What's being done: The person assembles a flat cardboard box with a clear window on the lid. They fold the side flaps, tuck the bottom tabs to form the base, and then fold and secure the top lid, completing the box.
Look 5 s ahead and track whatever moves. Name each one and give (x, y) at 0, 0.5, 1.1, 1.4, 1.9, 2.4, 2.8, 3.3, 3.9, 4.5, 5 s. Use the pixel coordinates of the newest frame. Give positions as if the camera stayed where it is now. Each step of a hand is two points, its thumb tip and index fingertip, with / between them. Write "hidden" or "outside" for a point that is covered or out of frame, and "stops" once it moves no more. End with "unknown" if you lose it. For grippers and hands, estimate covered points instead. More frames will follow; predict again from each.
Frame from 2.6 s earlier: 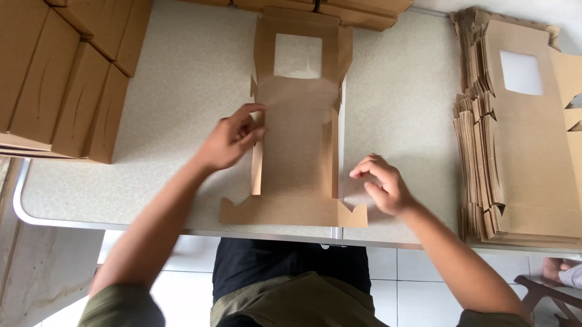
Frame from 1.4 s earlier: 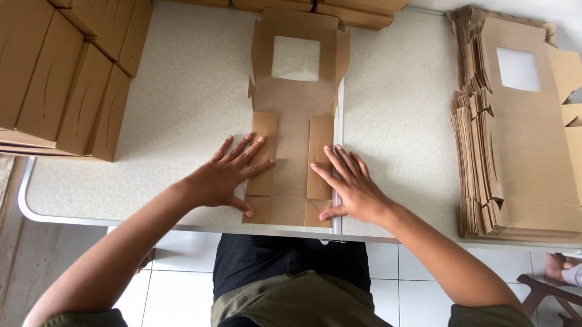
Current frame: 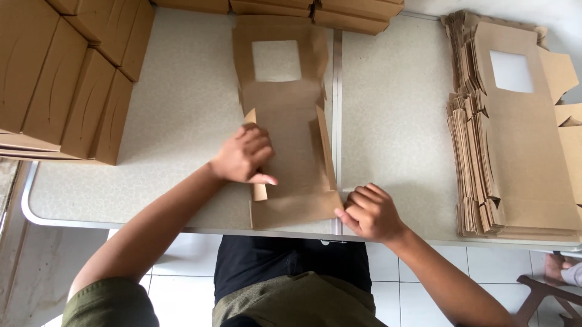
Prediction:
brown cardboard box with window lid: (287, 125) (270, 128) (248, 125) (246, 136) (245, 142) (244, 136) (243, 134) (243, 132) (233, 133) (226, 131) (240, 109)
left hand: (276, 189)/(265, 159) (331, 189)/(308, 177) (312, 114)/(316, 102) (312, 118)/(311, 120) (314, 121)/(312, 122) (314, 114)/(312, 117) (311, 113)/(312, 114) (311, 113)/(313, 112) (302, 103)/(309, 101) (295, 95)/(300, 95) (318, 131)/(315, 120)
right hand: (337, 216)/(350, 216) (380, 138)/(390, 156) (358, 110)/(351, 103) (349, 118)/(341, 112) (350, 113)/(343, 109) (349, 107)/(343, 102) (346, 108)/(340, 105) (336, 109)/(329, 107) (330, 112)/(325, 101) (306, 166)/(318, 166) (325, 138)/(334, 141)

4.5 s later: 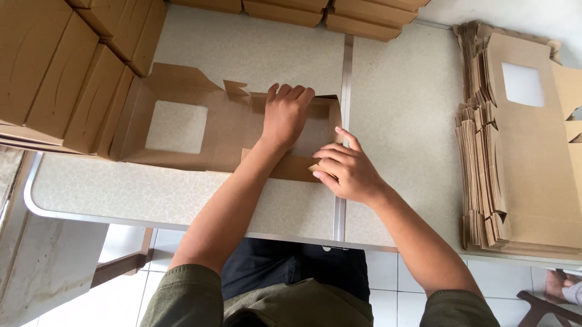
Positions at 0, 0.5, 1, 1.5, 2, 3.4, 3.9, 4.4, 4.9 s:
brown cardboard box with window lid: (233, 131) (248, 110) (252, 106) (252, 97) (252, 97) (263, 92) (297, 101) (270, 84) (291, 76)
left hand: (304, 98)/(309, 98) (326, 136)/(324, 125) (320, 139)/(323, 138) (321, 136)/(324, 137) (320, 137)/(321, 138) (331, 140)/(328, 142) (343, 166)/(341, 168) (333, 137)/(331, 138) (282, 108)/(281, 92)
right hand: (312, 171)/(324, 171) (333, 144)/(341, 147) (339, 139)/(346, 142) (327, 143)/(337, 140) (324, 141)/(331, 138) (338, 142)/(340, 143) (370, 116)/(381, 91) (339, 146)/(332, 123) (365, 120)/(364, 117)

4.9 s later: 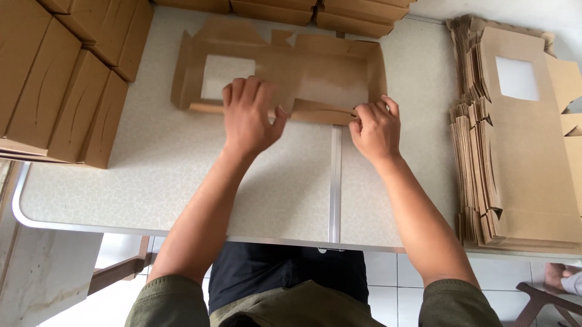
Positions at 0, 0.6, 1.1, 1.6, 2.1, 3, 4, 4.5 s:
brown cardboard box with window lid: (282, 76) (285, 70) (300, 62) (302, 62) (320, 68) (310, 96) (307, 118) (303, 116)
left hand: (274, 110)/(272, 94) (277, 98)/(274, 97) (290, 101)/(289, 104) (291, 102)/(290, 104) (298, 108)/(300, 112) (261, 93)/(278, 79) (262, 99)/(279, 80) (266, 93)/(280, 80)
right hand: (359, 119)/(358, 115) (359, 117)/(357, 115) (351, 121)/(349, 120) (350, 123)/(347, 121) (342, 127)/(337, 126) (381, 103)/(373, 91) (356, 123)/(348, 114) (346, 133)/(338, 137)

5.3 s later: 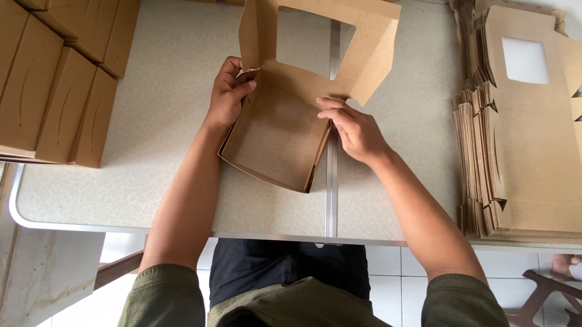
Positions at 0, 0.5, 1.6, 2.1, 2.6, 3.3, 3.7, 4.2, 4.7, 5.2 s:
brown cardboard box with window lid: (293, 102) (291, 102) (292, 100) (310, 106) (304, 122) (311, 121) (322, 111) (337, 105) stops
left hand: (253, 85)/(248, 71) (250, 80)/(254, 68) (251, 79)/(254, 66) (267, 89)/(273, 69) (264, 86)/(273, 74) (258, 88)/(275, 60) (264, 90)/(277, 59) (276, 94)/(286, 67) (277, 99)/(288, 70) (273, 102)/(290, 72)
right hand: (340, 115)/(322, 118) (339, 126)/(324, 127) (339, 144)/(325, 136) (384, 104)/(385, 96) (358, 126)/(371, 120) (362, 117)/(361, 99) (356, 106)/(362, 81) (380, 90)/(383, 70) (380, 100)/(378, 80) (381, 101)/(383, 84)

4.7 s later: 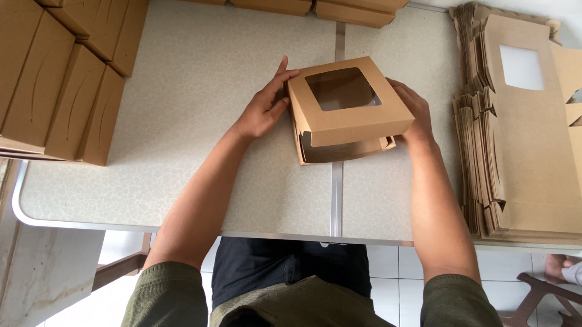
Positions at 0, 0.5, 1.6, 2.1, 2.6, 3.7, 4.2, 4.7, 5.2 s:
brown cardboard box with window lid: (344, 109) (346, 110) (303, 111) (294, 113) (293, 117) (301, 121) stops
left hand: (284, 100)/(296, 72) (280, 103)/(298, 74) (261, 82)/(271, 53) (258, 80)/(272, 52) (259, 80)/(273, 54) (262, 88)/(278, 58) stops
right hand: (384, 103)/(382, 83) (385, 104)/(387, 87) (355, 120)/(354, 82) (346, 113)/(351, 88) (346, 112)/(348, 88) (330, 162)/(340, 94) (334, 189)/(339, 104) (316, 184)/(310, 141) (315, 175)/(306, 148)

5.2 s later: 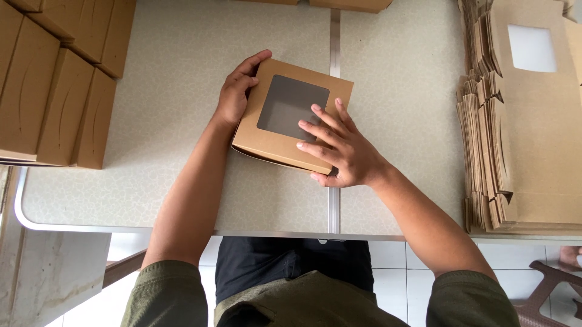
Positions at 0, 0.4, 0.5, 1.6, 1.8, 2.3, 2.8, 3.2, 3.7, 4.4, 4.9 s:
brown cardboard box with window lid: (292, 115) (294, 118) (293, 117) (313, 106) (314, 104) (316, 90) (336, 72) (335, 70) (325, 67) (320, 63) (314, 57)
left hand: (254, 81)/(269, 55) (254, 82)/(270, 56) (254, 82)/(269, 56) (255, 81)/(258, 75) (256, 82)/(260, 76) (253, 73)/(259, 67) (296, 103)/(292, 76) (295, 95)/(283, 67) (307, 106)/(287, 81) (316, 117)/(284, 70) (313, 108)/(282, 69)
right hand: (309, 172)/(299, 145) (306, 187)/(306, 151) (306, 174)/(306, 150) (281, 168)/(278, 145) (282, 170)/(275, 152) (296, 160)/(294, 131) (343, 111)/(349, 100) (362, 111)/(369, 107) (352, 114)/(358, 108) (329, 116)/(342, 107) (339, 107)/(325, 102)

